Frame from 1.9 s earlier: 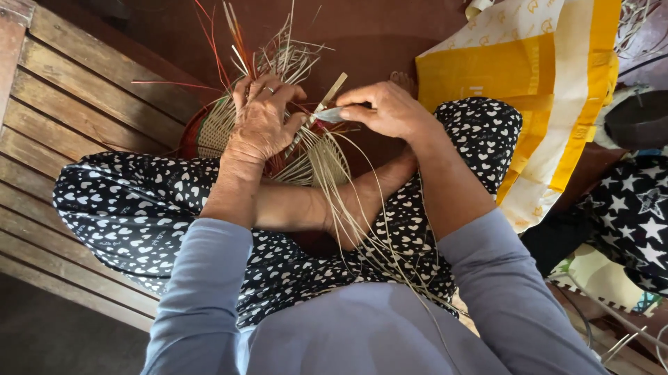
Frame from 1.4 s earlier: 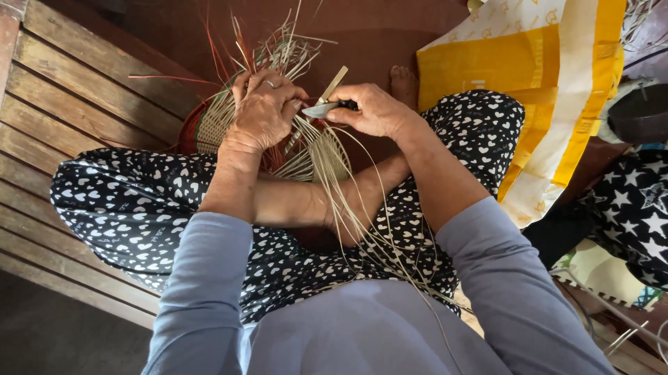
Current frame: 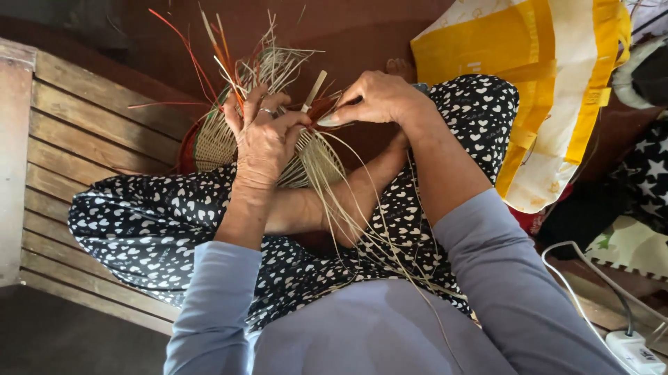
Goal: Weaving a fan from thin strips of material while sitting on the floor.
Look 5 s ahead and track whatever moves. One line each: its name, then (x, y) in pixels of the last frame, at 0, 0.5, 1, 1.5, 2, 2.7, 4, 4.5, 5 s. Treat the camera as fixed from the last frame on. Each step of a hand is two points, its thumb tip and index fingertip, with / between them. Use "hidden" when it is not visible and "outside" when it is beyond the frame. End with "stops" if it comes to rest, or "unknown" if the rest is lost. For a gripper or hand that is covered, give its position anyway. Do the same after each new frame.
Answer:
small knife with dark handle: (338, 116) (332, 122) (327, 122) (326, 119) (318, 111) (317, 116) (319, 112) (315, 115) (312, 114)
left hand: (302, 127)/(304, 122) (298, 133)/(301, 127) (302, 136)/(300, 128) (293, 132)/(293, 122) (286, 132)/(278, 100) (287, 129)/(277, 97) (278, 130)/(276, 98) stops
right hand: (337, 123)/(344, 109) (327, 122)/(338, 117) (321, 121)/(334, 116) (321, 118)/(334, 111) (316, 118)/(320, 108) (316, 119)/(321, 114) (317, 123)/(328, 112) (318, 116)/(321, 114) (317, 115)/(323, 118)

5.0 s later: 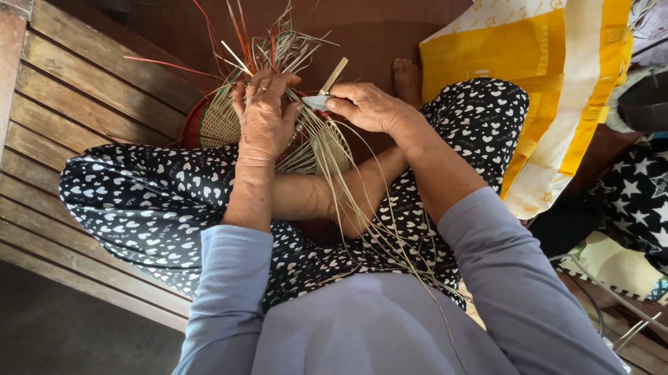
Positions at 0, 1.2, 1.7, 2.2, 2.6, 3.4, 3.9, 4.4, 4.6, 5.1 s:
small knife with dark handle: (328, 101) (329, 105) (331, 105) (331, 106) (331, 105) (342, 71) (346, 99) (345, 110) stops
left hand: (293, 113)/(297, 83) (293, 111)/(295, 83) (293, 111)/(296, 83) (291, 111)/(296, 84) (293, 111)/(296, 85) (315, 111)/(322, 104) (309, 116)/(315, 116) (305, 114)/(307, 110) (293, 115)/(303, 97) (300, 115)/(304, 96)
right hand: (333, 103)/(339, 107) (333, 111)/(335, 114) (335, 113)/(337, 114) (334, 114)/(334, 114) (330, 112)/(339, 112) (341, 74)/(344, 83) (349, 104)/(349, 92) (349, 114)/(355, 106) (344, 115)/(348, 106) (342, 109)/(351, 106)

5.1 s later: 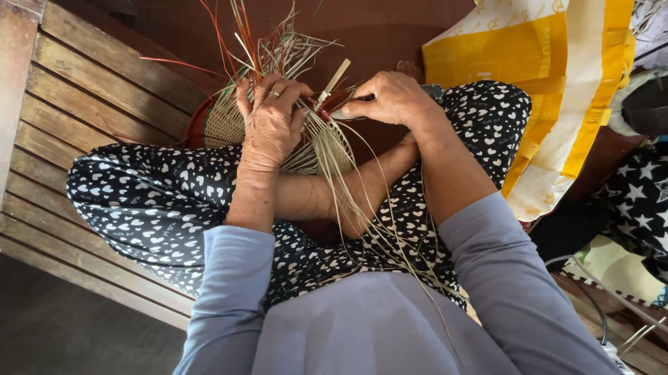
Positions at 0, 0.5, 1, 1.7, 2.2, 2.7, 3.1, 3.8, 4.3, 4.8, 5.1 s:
small knife with dark handle: (347, 109) (344, 109) (343, 106) (357, 96) (355, 97) (354, 101) (356, 99) (356, 101) (358, 93) (349, 100) (346, 96)
left hand: (304, 115)/(308, 96) (304, 114)/(309, 98) (302, 111)/(312, 105) (302, 111)/(312, 105) (305, 112)/(310, 103) (306, 111)/(310, 102) (305, 110)/(310, 102) (311, 109)/(312, 102) (327, 119)/(316, 112) (329, 114)/(319, 110) (326, 113)/(320, 109)
right hand: (346, 110)/(354, 107) (342, 109)/(347, 111) (345, 105)/(349, 101) (322, 113)/(358, 107) (322, 110)/(347, 101) (315, 110)/(352, 110) (318, 112)/(343, 115) (324, 112)/(347, 111) (332, 105)/(351, 108) (349, 92)/(351, 95) (350, 91)/(352, 93)

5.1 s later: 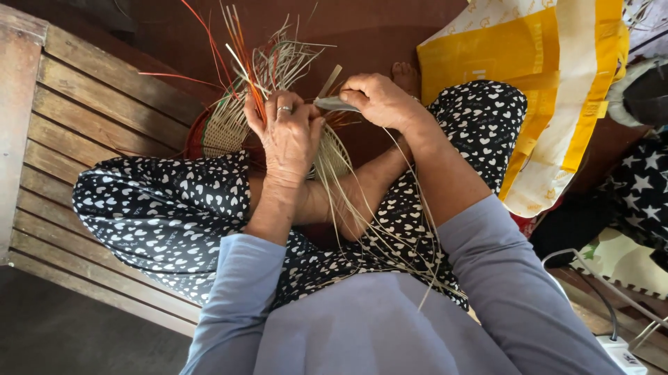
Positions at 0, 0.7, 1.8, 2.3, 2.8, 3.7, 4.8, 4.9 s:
small knife with dark handle: (338, 103) (347, 117) (337, 104) (337, 106) (326, 107) (329, 108) (344, 107) (343, 109)
left hand: (320, 121)/(314, 117) (319, 119)/(311, 115) (320, 124)/(313, 122) (321, 124)/(315, 122) (322, 133)/(294, 114) (322, 134)/(296, 117) (361, 179)/(353, 158) (362, 181)/(354, 159)
right hand: (342, 98)/(345, 100) (338, 132)/(350, 124) (343, 109)/(344, 100) (343, 110)/(343, 103) (332, 107)/(328, 104) (317, 119)/(334, 112) (344, 115)/(337, 103) (338, 121)/(335, 107)

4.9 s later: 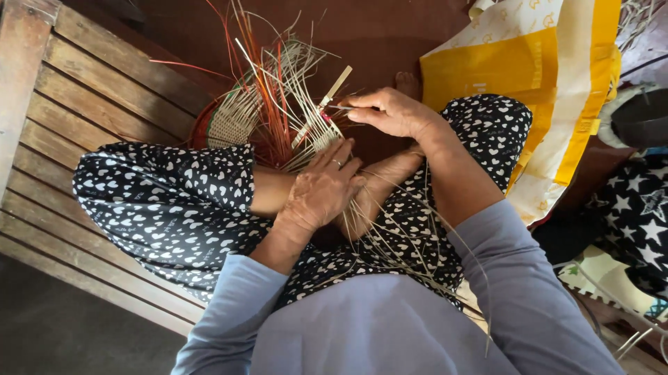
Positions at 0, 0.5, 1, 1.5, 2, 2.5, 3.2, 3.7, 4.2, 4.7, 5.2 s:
small knife with dark handle: (353, 107) (351, 121) (352, 121) (352, 114) (351, 122) (350, 120) (350, 102) (346, 103) (348, 102) (348, 100) (344, 105)
right hand: (347, 119)/(344, 104) (341, 139)/(326, 109) (343, 140)/(333, 114) (350, 130)/(339, 105) (345, 137)/(327, 112) (343, 137)/(331, 112) (343, 123)/(339, 107) (330, 120)/(335, 117) (329, 116)/(335, 112) (333, 115)/(335, 114) (333, 126)/(336, 128)

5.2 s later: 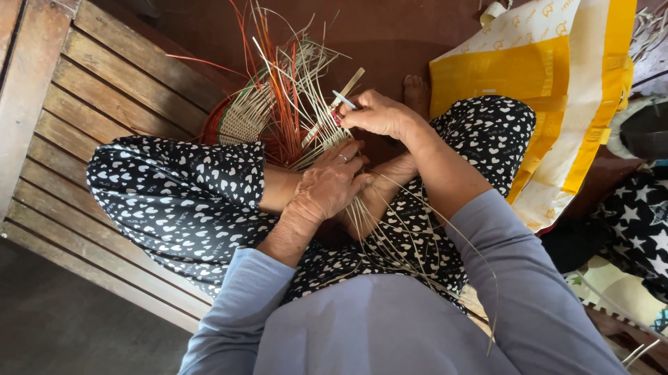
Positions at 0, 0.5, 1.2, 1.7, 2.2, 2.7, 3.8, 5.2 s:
left hand: (372, 178)/(365, 160) (371, 178)/(365, 159) (323, 112)/(340, 108) (326, 116)/(323, 119) (333, 122)/(325, 121) (326, 120)/(321, 113) (312, 113)/(315, 106) (313, 115)/(314, 106)

